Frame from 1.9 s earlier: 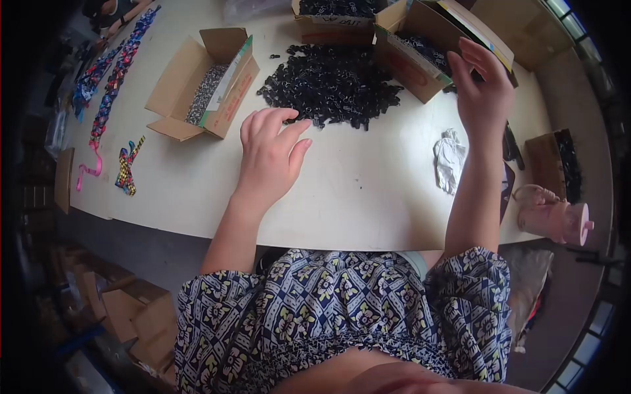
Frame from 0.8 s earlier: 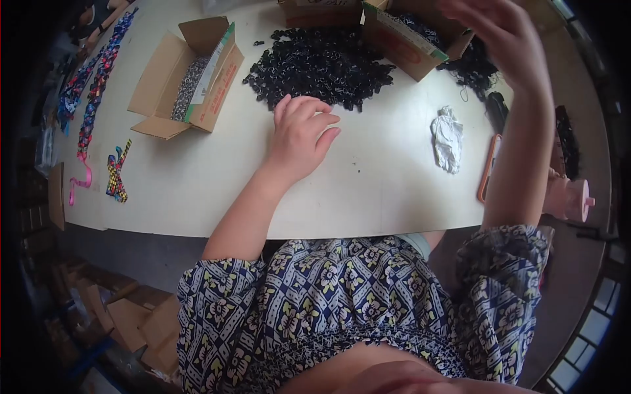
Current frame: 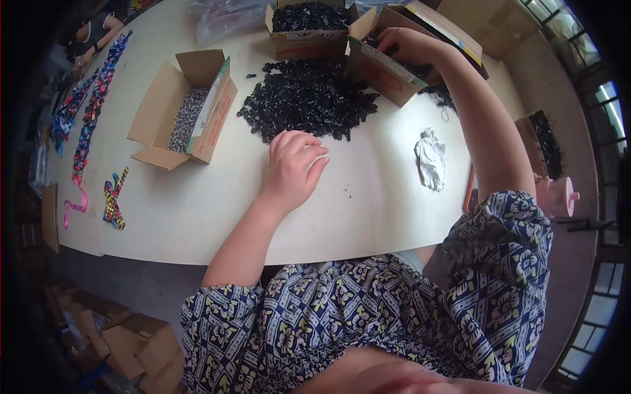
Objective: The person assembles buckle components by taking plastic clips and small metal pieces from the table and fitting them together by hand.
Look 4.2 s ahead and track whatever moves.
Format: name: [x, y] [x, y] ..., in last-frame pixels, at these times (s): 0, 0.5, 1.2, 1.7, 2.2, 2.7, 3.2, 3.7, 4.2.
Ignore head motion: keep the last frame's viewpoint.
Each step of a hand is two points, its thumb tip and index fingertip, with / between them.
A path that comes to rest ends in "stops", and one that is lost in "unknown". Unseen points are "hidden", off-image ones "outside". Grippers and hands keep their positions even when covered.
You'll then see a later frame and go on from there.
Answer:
left hand: [324, 160]/[322, 155] [324, 162]/[323, 156] [318, 157]/[318, 153] [325, 163]/[324, 154] [334, 165]/[331, 160] [327, 160]/[326, 158] [329, 160]/[332, 152] [333, 164]/[336, 153] [335, 167]/[342, 155]
right hand: [396, 61]/[377, 54] [405, 60]/[395, 57] [356, 134]/[352, 125] [344, 155]/[343, 149] [339, 163]/[340, 155] [334, 163]/[335, 154] [340, 162]/[338, 153] [343, 158]/[341, 147] [344, 164]/[341, 149]

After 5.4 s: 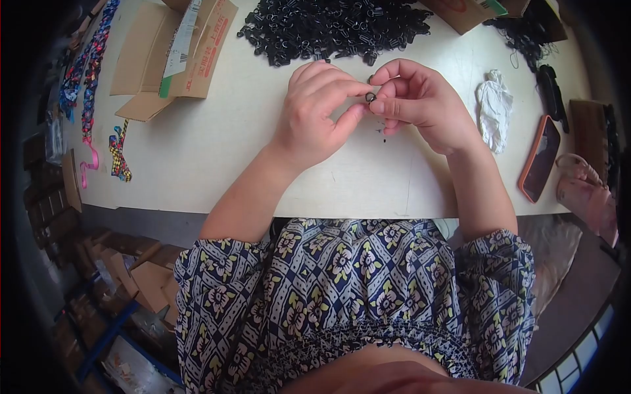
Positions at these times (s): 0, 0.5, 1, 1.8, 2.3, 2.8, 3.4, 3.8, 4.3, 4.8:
small black plastic clip: [370, 98] [370, 98] [371, 93] [372, 88] [372, 94] [369, 92] [367, 84] stops
left hand: [357, 105]/[367, 95] [360, 103]/[369, 94] [357, 96]/[355, 96] [359, 95]/[362, 92] [356, 95]/[360, 91] [353, 89]/[356, 88] [358, 89]/[360, 77] [361, 92]/[357, 85] [364, 93]/[361, 81] [360, 92]/[356, 84]
right hand: [373, 103]/[373, 85] [374, 105]/[371, 87] [373, 99]/[374, 99] [376, 89]/[373, 96] [374, 100]/[374, 103] [368, 101]/[373, 103] [370, 93]/[369, 81] [374, 90]/[376, 83] stops

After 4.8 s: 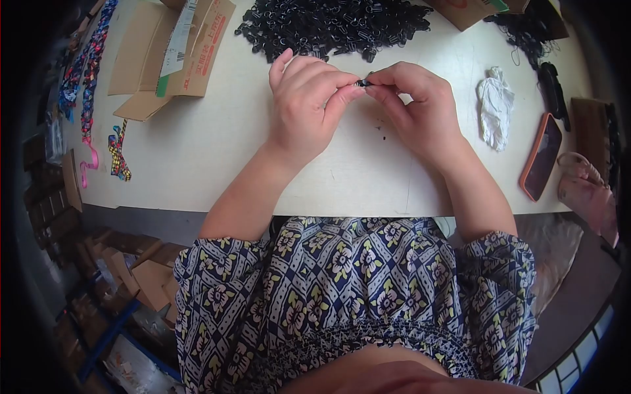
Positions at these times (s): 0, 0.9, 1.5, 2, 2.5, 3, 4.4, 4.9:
small black plastic clip: [364, 83] [362, 83] [360, 80] [357, 83] [346, 88] [342, 101] hidden hidden
small black plastic clip: [365, 77] [365, 77] [365, 77] [365, 77] [365, 77] [365, 77] [361, 76] [351, 79]
left hand: [357, 91]/[353, 84] [357, 92]/[351, 82] [351, 86]/[352, 76] [346, 88]/[346, 80] [333, 90]/[329, 90] [143, 52]/[137, 50] [338, 78]/[338, 64] [346, 90]/[343, 79]

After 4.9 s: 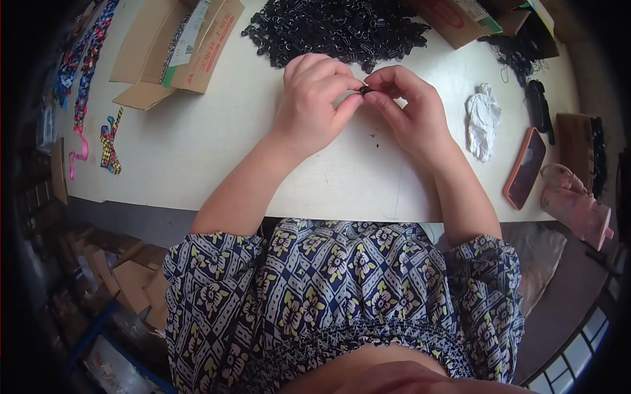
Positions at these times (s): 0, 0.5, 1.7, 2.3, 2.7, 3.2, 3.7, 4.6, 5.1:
right hand: [370, 95]/[370, 83] [368, 99]/[372, 95] [374, 92]/[374, 99] [367, 104]/[372, 104] [366, 107]/[373, 109] [371, 94]/[370, 85] [374, 93]/[377, 86] [375, 93]/[382, 89] [375, 93]/[382, 88]

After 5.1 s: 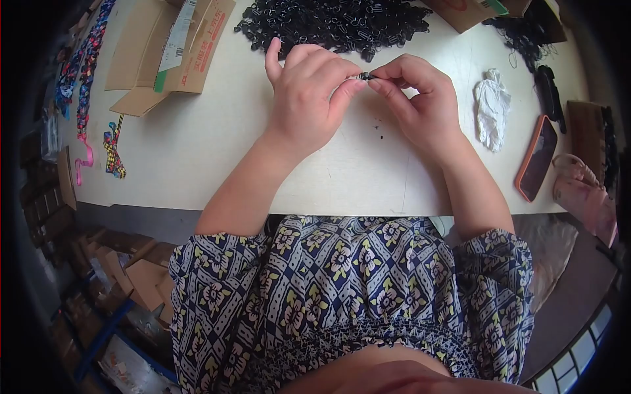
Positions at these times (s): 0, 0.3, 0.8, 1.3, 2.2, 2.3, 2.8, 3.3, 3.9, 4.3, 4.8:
small black plastic clip: [366, 76] [365, 77] [366, 76] [367, 76] [368, 81] [366, 80] [373, 71] [373, 63] hidden hidden hidden
small black plastic clip: hidden hidden hidden hidden hidden hidden hidden hidden hidden [372, 49] [365, 74]
left hand: [359, 84]/[354, 78] [358, 84]/[356, 77] [361, 85]/[362, 75] [359, 82]/[356, 77] [359, 79]/[352, 82] [357, 76]/[350, 81] [254, 45]/[245, 38] [264, 31]/[261, 9] [319, 55]/[316, 41] unknown
right hand: [372, 83]/[380, 77] [371, 83]/[379, 78] [373, 83]/[379, 77] [372, 82]/[379, 78] [372, 89]/[378, 84] [372, 88]/[379, 82] [378, 80]/[384, 75] [386, 68]/[385, 64] [448, 3]/outside [376, 53]/[378, 45] [368, 84]/[371, 77]

